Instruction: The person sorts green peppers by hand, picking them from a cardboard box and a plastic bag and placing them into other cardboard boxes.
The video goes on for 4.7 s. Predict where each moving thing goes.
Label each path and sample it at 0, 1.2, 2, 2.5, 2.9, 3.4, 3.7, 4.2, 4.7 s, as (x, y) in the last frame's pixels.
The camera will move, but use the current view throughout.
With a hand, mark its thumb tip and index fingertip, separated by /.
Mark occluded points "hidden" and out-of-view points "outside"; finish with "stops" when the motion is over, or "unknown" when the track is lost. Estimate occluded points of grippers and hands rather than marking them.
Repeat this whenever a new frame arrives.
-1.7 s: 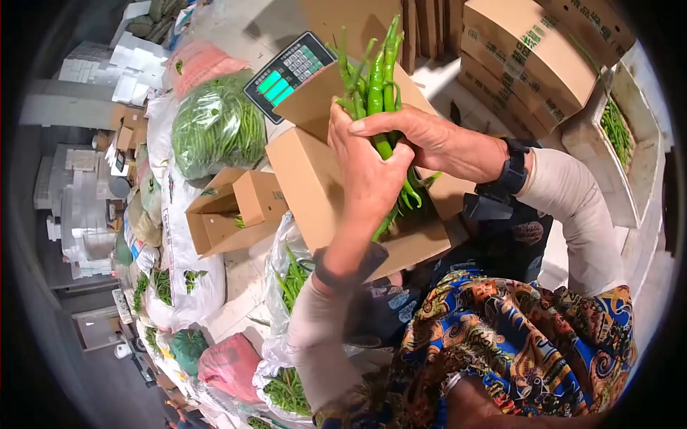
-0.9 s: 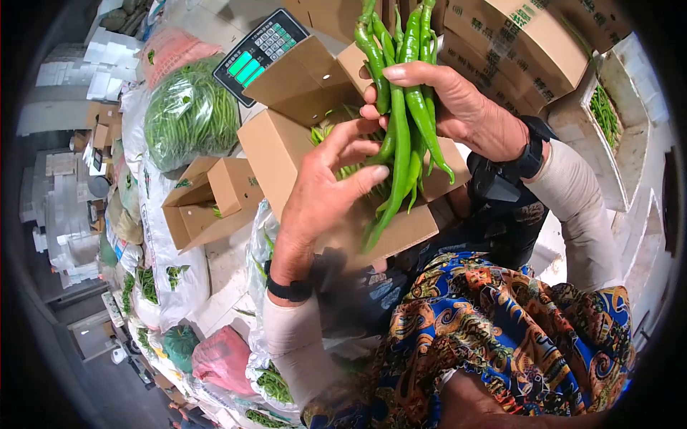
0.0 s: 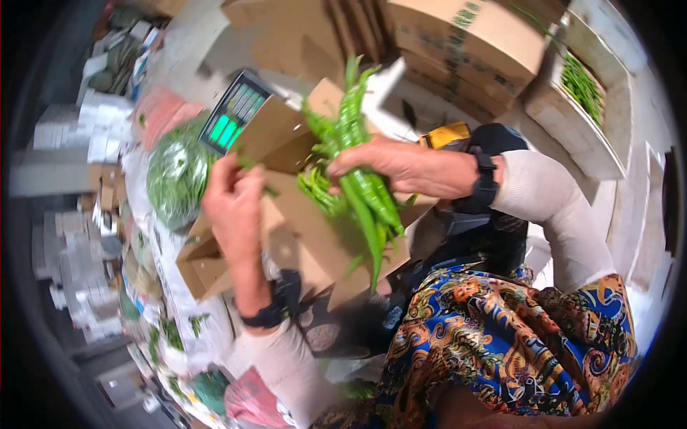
bunch of green peppers: (356, 161) (347, 160) (355, 164) (365, 146) (370, 151) (361, 160) (360, 148) (360, 154) (363, 146)
curved light green pepper: hidden (332, 184) (242, 175) (263, 193) (297, 183) hidden hidden hidden hidden
long straight green pepper: (363, 214) (358, 200) (360, 201) (371, 187) (375, 191) (366, 196) (355, 179) (311, 206) (277, 201)
left hand: (255, 172)/(246, 162) (320, 225)/(312, 211) (225, 225)/(252, 219) (258, 218)/(275, 214) (294, 198)/(306, 198) (326, 203)/(329, 194) (367, 235)/(365, 228) (306, 239)/(327, 232) (278, 233)/(295, 215)
right hand: (334, 168)/(330, 173) (330, 155)/(314, 155) (342, 159)/(330, 159) (349, 130)/(341, 137) (352, 141)/(334, 143) (344, 149)/(335, 152) (341, 141)/(332, 141) (345, 145)/(339, 148) (341, 136)/(327, 137)

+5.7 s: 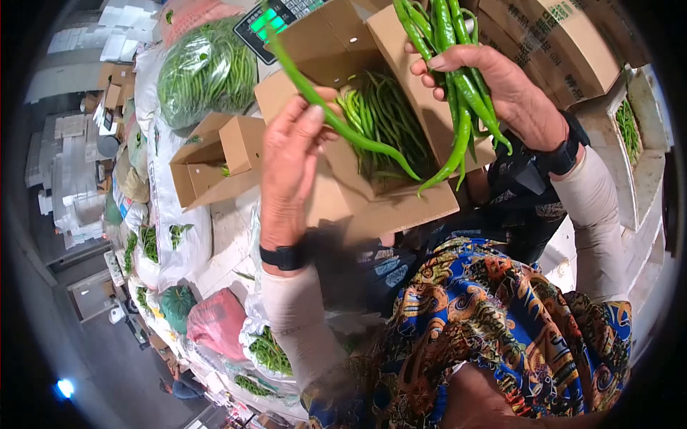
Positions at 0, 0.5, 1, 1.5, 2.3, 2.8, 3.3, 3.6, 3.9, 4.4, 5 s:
bunch of green peppers: (456, 75) (445, 89) (425, 105) (439, 92) (416, 117) (436, 96) (436, 100) (429, 91) (414, 117) (445, 90) (430, 116)
long green pepper with bent tip: (327, 116) (309, 120) hidden hidden hidden hidden hidden hidden hidden hidden hidden
green pepper with hooked tip: hidden hidden (366, 99) (331, 114) hidden hidden hidden hidden hidden hidden hidden
arched green pepper: hidden hidden hidden hidden (388, 89) (358, 98) (343, 124) hidden hidden hidden hidden
slender green pepper: hidden hidden hidden hidden hidden hidden hidden (413, 63) (387, 92) (336, 115) hidden
straight green pepper: hidden hidden hidden hidden hidden hidden (398, 58) (394, 50) (364, 71) (413, 67) (390, 97)
long wavy green pepper: hidden hidden hidden hidden hidden hidden (439, 153) (433, 145) (424, 169) (447, 142) (442, 167)
left hand: (319, 112)/(331, 97) (292, 107)/(300, 94) (359, 88)/(365, 79) (288, 90)/(298, 73) (404, 97)/(391, 84) (344, 91)/(348, 76) (337, 99)/(318, 93) (402, 101)/(386, 88) (397, 105)/(388, 101) (310, 88)/(313, 87) (370, 85)/(379, 77)
right hand: (440, 62)/(414, 57) (431, 89)/(404, 78) (409, 118)/(386, 105) (423, 91)/(396, 78) (393, 135)/(373, 106) (414, 90)/(399, 80) (420, 84)/(394, 70) (419, 92)/(395, 75) (414, 125)/(388, 117) (436, 91)/(401, 68) (415, 120)/(383, 112)

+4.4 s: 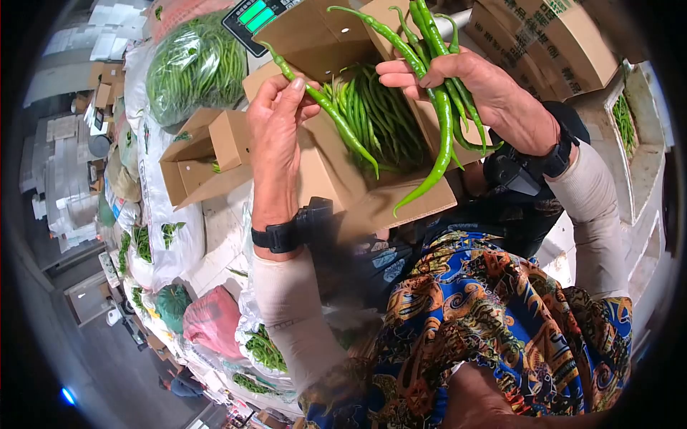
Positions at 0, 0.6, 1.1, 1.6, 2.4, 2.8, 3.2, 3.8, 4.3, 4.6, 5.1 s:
bunch of green peppers: (442, 80) (427, 106) (439, 91) (440, 77) (428, 78) (404, 117) hidden hidden hidden hidden hidden
straight green pepper: (408, 56) (384, 87) (317, 105) hidden hidden hidden hidden hidden hidden hidden hidden
long wavy green pepper: (444, 134) (440, 160) (444, 134) (431, 109) (363, 94) hidden hidden hidden hidden hidden hidden
pair of green peppers: hidden hidden hidden (440, 62) (416, 56) (380, 89) (323, 95) (377, 87) hidden hidden hidden
hook-shaped green pepper: hidden hidden hidden (446, 120) (440, 63) (452, 159) (429, 102) (435, 99) (350, 103) (339, 108) hidden
left hand: (299, 79)/(303, 78) (363, 75)/(372, 66) (283, 76)/(284, 76) (434, 150)/(423, 132) (353, 93)/(343, 83) (372, 74)/(375, 77) (291, 76)/(298, 66) (361, 75)/(354, 72) (347, 88)/(356, 87) (344, 107)/(345, 107) (206, 199)/(214, 189)
right hand: (433, 81)/(395, 57) (411, 111)/(376, 103) (422, 86)/(390, 73) (419, 62)/(399, 52) (399, 80)/(387, 88) (378, 130)/(387, 152) (404, 45)/(381, 72) (412, 34)/(402, 47) (416, 25)/(408, 40) (423, 36)/(405, 47) (407, 68)/(389, 75)

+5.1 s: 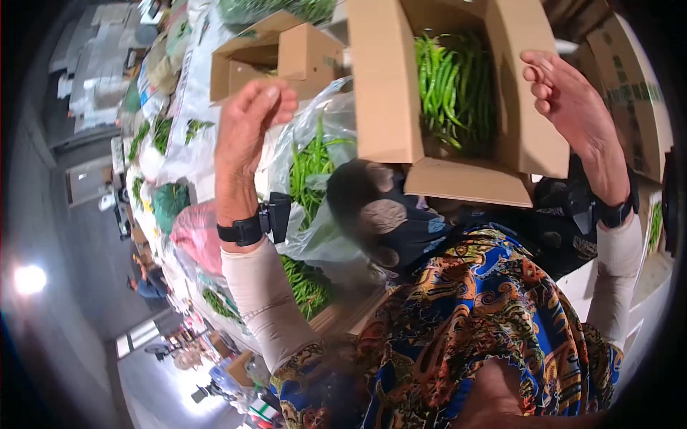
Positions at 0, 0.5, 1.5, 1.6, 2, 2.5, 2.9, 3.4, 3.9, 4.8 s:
bunch of green peppers: hidden hidden hidden hidden hidden (318, 164) (308, 171) (292, 192) (240, 173) (184, 108)
left hand: (273, 90)/(285, 84) (315, 194)/(310, 191) (315, 156)/(298, 154) (317, 153)/(298, 157) (317, 157)/(302, 157) (323, 161)/(311, 155) (306, 172)/(296, 166) (297, 204)/(284, 198) (247, 191)/(237, 183) (182, 91)/(172, 72)
right hand: (546, 63)/(524, 59) (503, 68)/(486, 65) (491, 71)/(480, 70) (492, 71)/(481, 71) (484, 71)/(474, 73) (486, 73)/(474, 76) (478, 76)/(468, 80) (472, 81)/(464, 87) (471, 82)/(462, 89) (480, 63)/(455, 39)

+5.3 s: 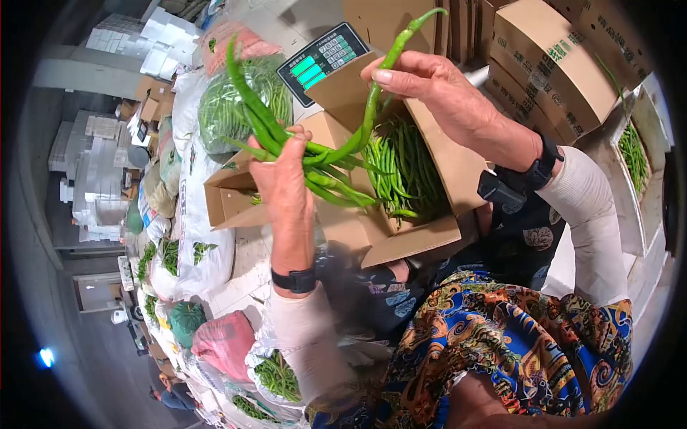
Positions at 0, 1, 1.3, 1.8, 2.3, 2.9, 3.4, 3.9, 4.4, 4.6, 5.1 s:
bunch of green peppers: (290, 150) (327, 159) (354, 161) (378, 170) (416, 124) (426, 137) (422, 152) (444, 126) (419, 140) (431, 126) (438, 124)
small curved green pepper: hidden hidden hidden (342, 147) (270, 149) hidden hidden hidden hidden hidden hidden
long light green pepper: hidden hidden (351, 183) (368, 184) (392, 125) (410, 140) (394, 163) (351, 169) hidden hidden hidden
tapered green pepper: hidden hidden hidden hidden hidden hidden (389, 125) (426, 119) (397, 141) (386, 144) (365, 163)
left hand: (301, 135)/(282, 122) (326, 154)/(321, 124) (352, 135)/(344, 114) (332, 130)/(327, 112) (262, 149)/(262, 146) (368, 143)/(366, 137) (382, 139)/(382, 139) (336, 142)/(336, 134) (384, 128)/(387, 124) (370, 130)/(375, 126) (352, 138)/(352, 128)
right hand: (383, 78)/(367, 76) (352, 146)/(345, 153) (368, 205)/(354, 193) (382, 195)/(381, 194) (420, 148)/(412, 141) (440, 147)/(419, 135) (400, 156)/(393, 152) (425, 107)/(418, 111) (403, 153)/(395, 146) (406, 131)/(401, 125) (423, 123)/(413, 118)

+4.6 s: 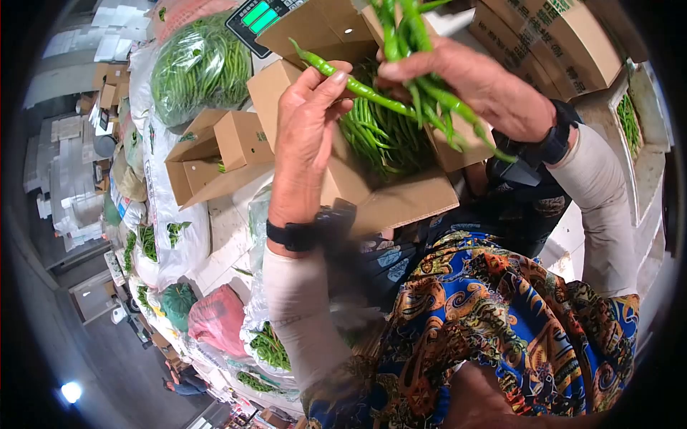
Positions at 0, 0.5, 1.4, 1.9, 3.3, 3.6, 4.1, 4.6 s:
bunch of green peppers: (421, 64) (429, 62) (424, 63) (412, 63) (416, 83) (444, 60) (425, 70) (434, 66)
tapered green pepper: (360, 89) (335, 114) (359, 105) hidden hidden hidden hidden hidden
wrinkled green pepper: hidden hidden hidden hidden (352, 55) (331, 87) (357, 101) hidden
curled green pepper: hidden hidden (406, 30) (399, 44) (397, 71) (424, 32) (403, 55) (353, 101)
left hand: (338, 73)/(345, 68) (317, 85)/(316, 74) (341, 101)/(335, 95) (347, 37)/(353, 42) (367, 68)/(367, 64) (320, 77)/(327, 66) (340, 77)/(333, 79) (343, 66)/(340, 61)
right hand: (389, 70)/(379, 64) (410, 60)/(395, 55) (408, 59)/(406, 61) (388, 74)/(382, 68) (388, 100)/(383, 96) (407, 46)/(408, 51) (397, 77)/(386, 61) (405, 61)/(398, 55)

